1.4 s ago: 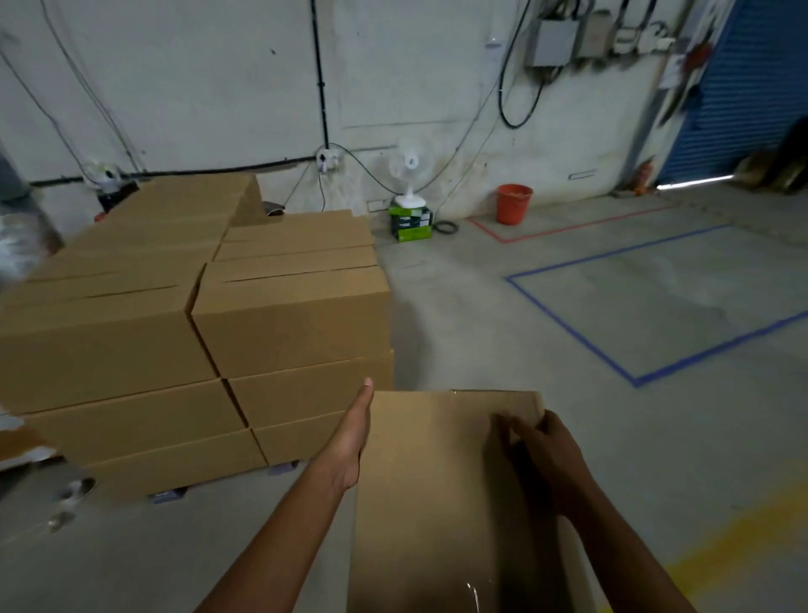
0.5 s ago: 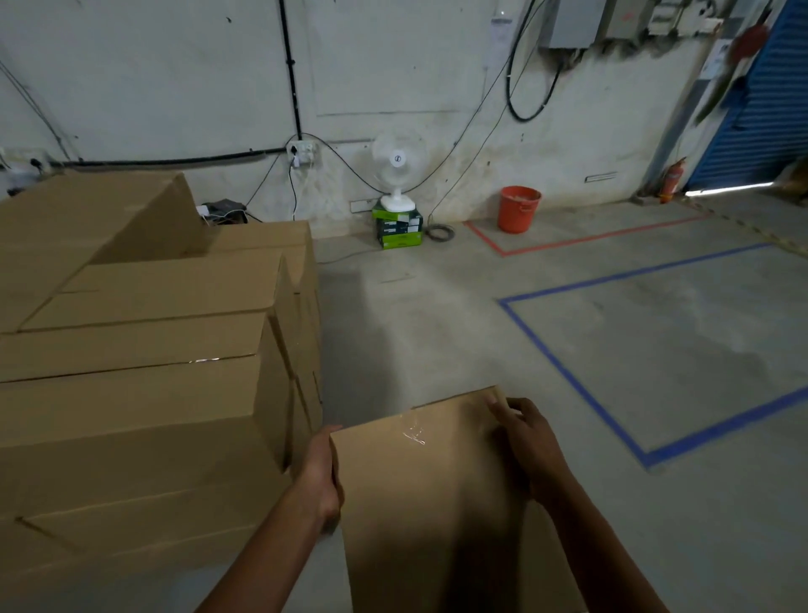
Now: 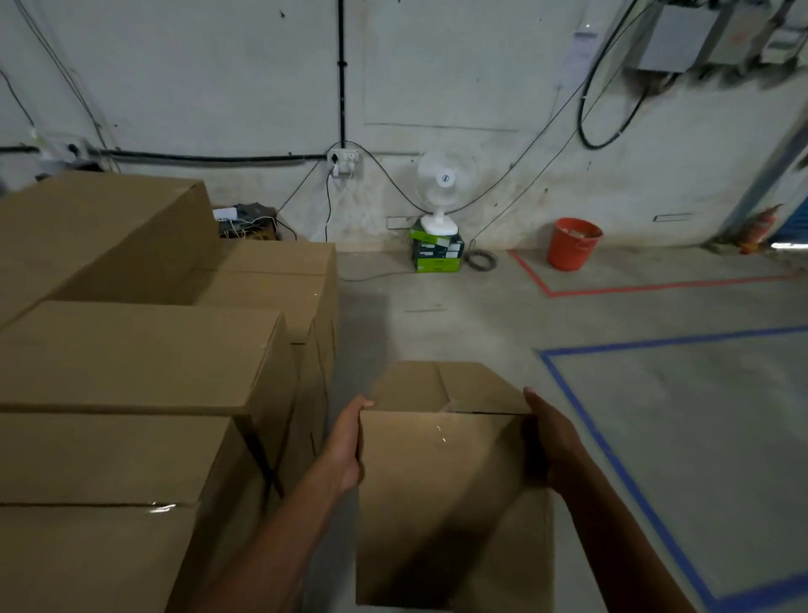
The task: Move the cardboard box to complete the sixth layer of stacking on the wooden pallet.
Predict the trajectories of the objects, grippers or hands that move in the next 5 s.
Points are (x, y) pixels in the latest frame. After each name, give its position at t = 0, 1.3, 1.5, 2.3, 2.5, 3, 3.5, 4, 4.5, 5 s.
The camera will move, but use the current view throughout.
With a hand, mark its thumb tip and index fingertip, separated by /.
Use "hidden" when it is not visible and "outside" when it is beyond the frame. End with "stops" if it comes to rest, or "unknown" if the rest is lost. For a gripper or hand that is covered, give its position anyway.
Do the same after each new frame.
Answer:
brown cardboard box: (454, 487) (358, 243) (334, 239) (276, 263) (271, 260) (258, 258) (256, 262) (250, 261) (254, 255) (258, 252)
left hand: (375, 407)/(393, 421) (339, 265)/(320, 253) (325, 259)/(303, 257) (307, 298)/(295, 306) (308, 296)/(298, 301) (301, 290)/(295, 283) (299, 315)/(244, 294) (290, 304)/(246, 311) (289, 289)/(246, 296) (279, 273)/(236, 300)
right hand: (527, 391)/(515, 426) (394, 223)/(386, 237) (370, 226)/(364, 239) (315, 262)/(305, 258) (306, 261)/(295, 256) (290, 262)/(280, 257) (307, 306)/(274, 290) (289, 296)/(262, 281) (291, 294)/(262, 279) (291, 286)/(260, 270)

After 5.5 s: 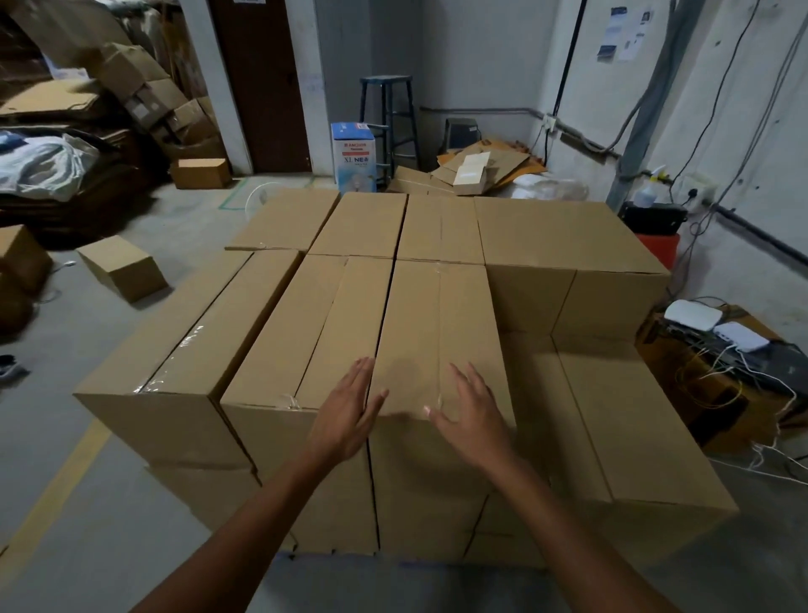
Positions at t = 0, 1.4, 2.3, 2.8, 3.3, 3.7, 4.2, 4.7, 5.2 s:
left hand: (389, 389)/(372, 354) outside outside outside outside outside outside outside outside
right hand: (424, 404)/(450, 358) outside outside outside outside outside outside outside outside

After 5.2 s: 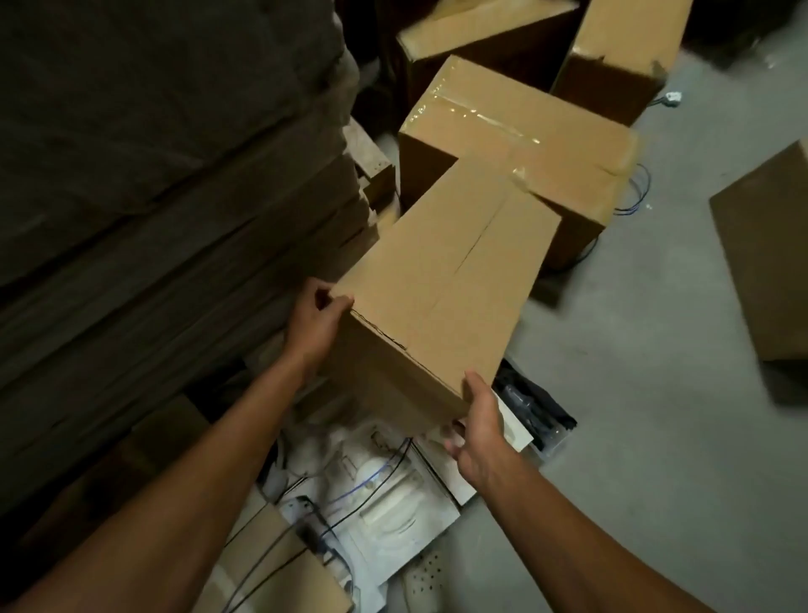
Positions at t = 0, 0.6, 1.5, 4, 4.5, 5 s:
brown cardboard box: (436, 291) (721, 540) hidden hidden hidden hidden

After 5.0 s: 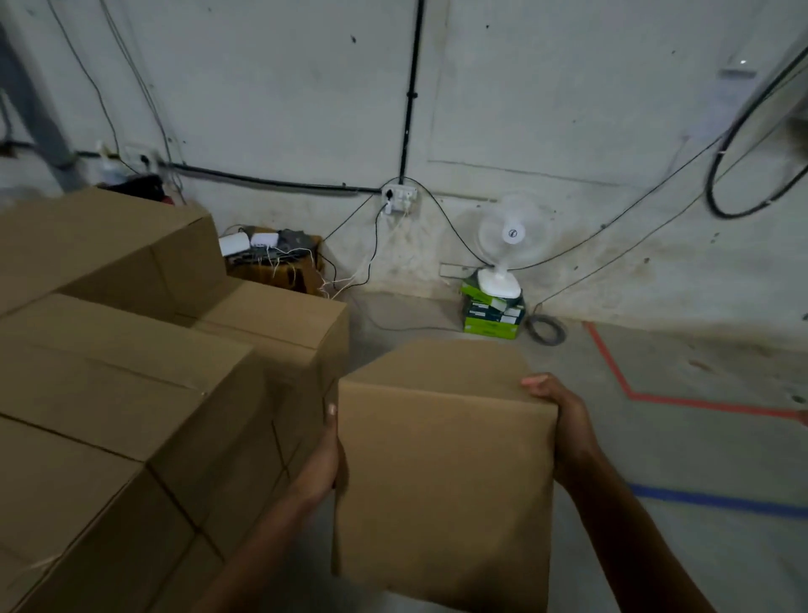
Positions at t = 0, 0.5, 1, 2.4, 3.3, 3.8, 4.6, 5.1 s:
brown cardboard box: (444, 474) (388, 328) (361, 298) (269, 330) (256, 330) (245, 329) (213, 323) (209, 325)
left hand: (327, 392)/(353, 417) (290, 300)/(319, 307) (365, 307)/(362, 317) (326, 390)/(330, 378) (305, 349)/(302, 357) (327, 347)/(274, 335) (272, 337)/(223, 319) (270, 348)/(221, 330)
right hand: (531, 391)/(526, 389) (447, 266)/(438, 261) (404, 209)/(382, 206) (332, 341)/(287, 323) (333, 353)/(297, 349) (340, 328)/(304, 297) (301, 297)/(267, 278) (300, 305)/(265, 281)

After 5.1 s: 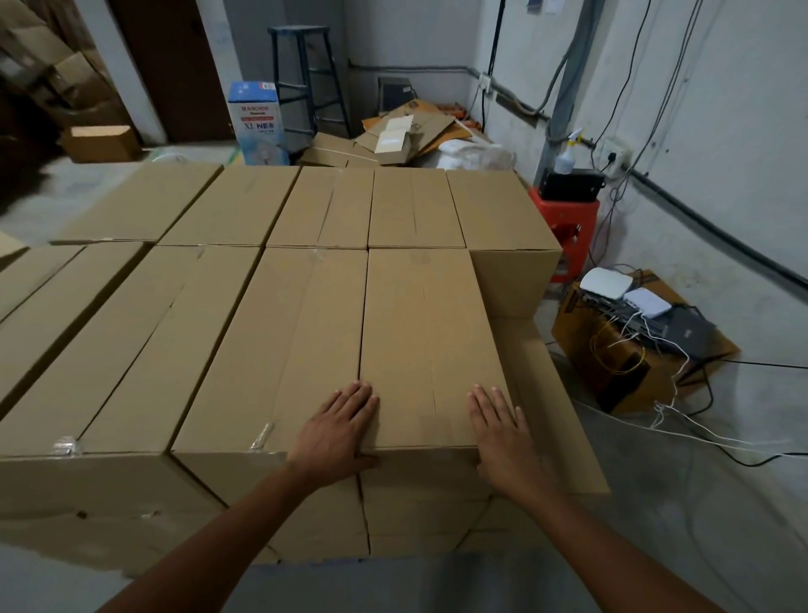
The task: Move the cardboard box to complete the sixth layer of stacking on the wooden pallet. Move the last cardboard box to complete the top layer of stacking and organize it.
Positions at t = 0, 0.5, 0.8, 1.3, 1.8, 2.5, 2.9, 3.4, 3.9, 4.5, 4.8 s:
left hand: (380, 464)/(374, 392) (381, 464)/(376, 391) (386, 442)/(374, 392) (376, 516)/(352, 421) outside unknown
right hand: (485, 450)/(473, 386) (476, 457)/(471, 392) (443, 459)/(463, 398) (433, 530)/(489, 441) outside unknown

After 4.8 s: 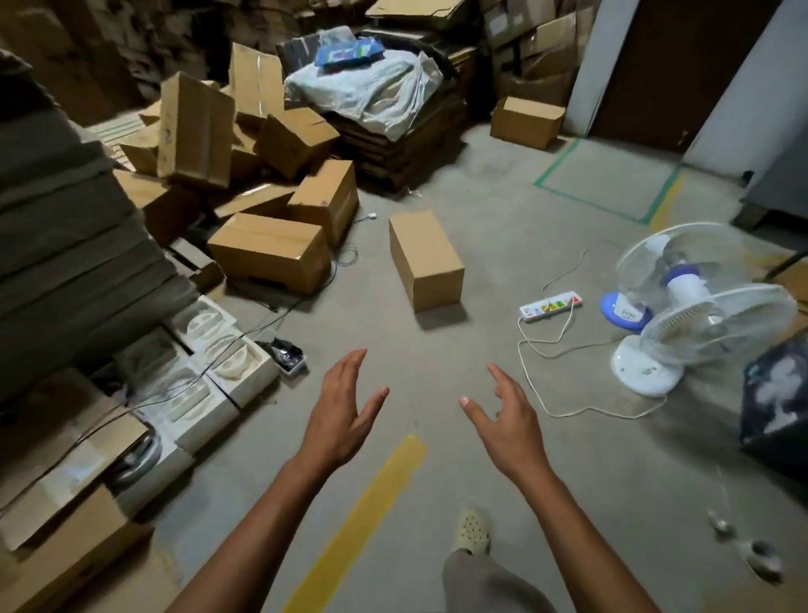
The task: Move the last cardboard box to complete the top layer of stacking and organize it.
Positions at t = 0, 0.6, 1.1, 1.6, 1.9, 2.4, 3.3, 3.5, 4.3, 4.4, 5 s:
brown cardboard box: (425, 259) (425, 259) (425, 259) (425, 259) (421, 254) (413, 257) (396, 248) (407, 243) (413, 201) (419, 202) (432, 245)
left hand: (385, 389)/(365, 352) (423, 203)/(409, 191) (415, 173)/(406, 175) (407, 232)/(405, 240) (412, 253)/(414, 259) (398, 267)/(397, 272) (373, 238)/(379, 240) (369, 199)/(375, 206) (382, 108)/(395, 125) (384, 108)/(399, 127) (426, 121)/(433, 146)
right hand: (464, 401)/(488, 367) (474, 208)/(487, 198) (467, 176)/(474, 178) (456, 232)/(462, 237) (450, 253)/(453, 257) (429, 255)/(427, 255) (419, 222)/(423, 232) (423, 186)/(421, 194) (463, 129)/(442, 132) (472, 122)/(449, 127) (497, 162)/(490, 179)

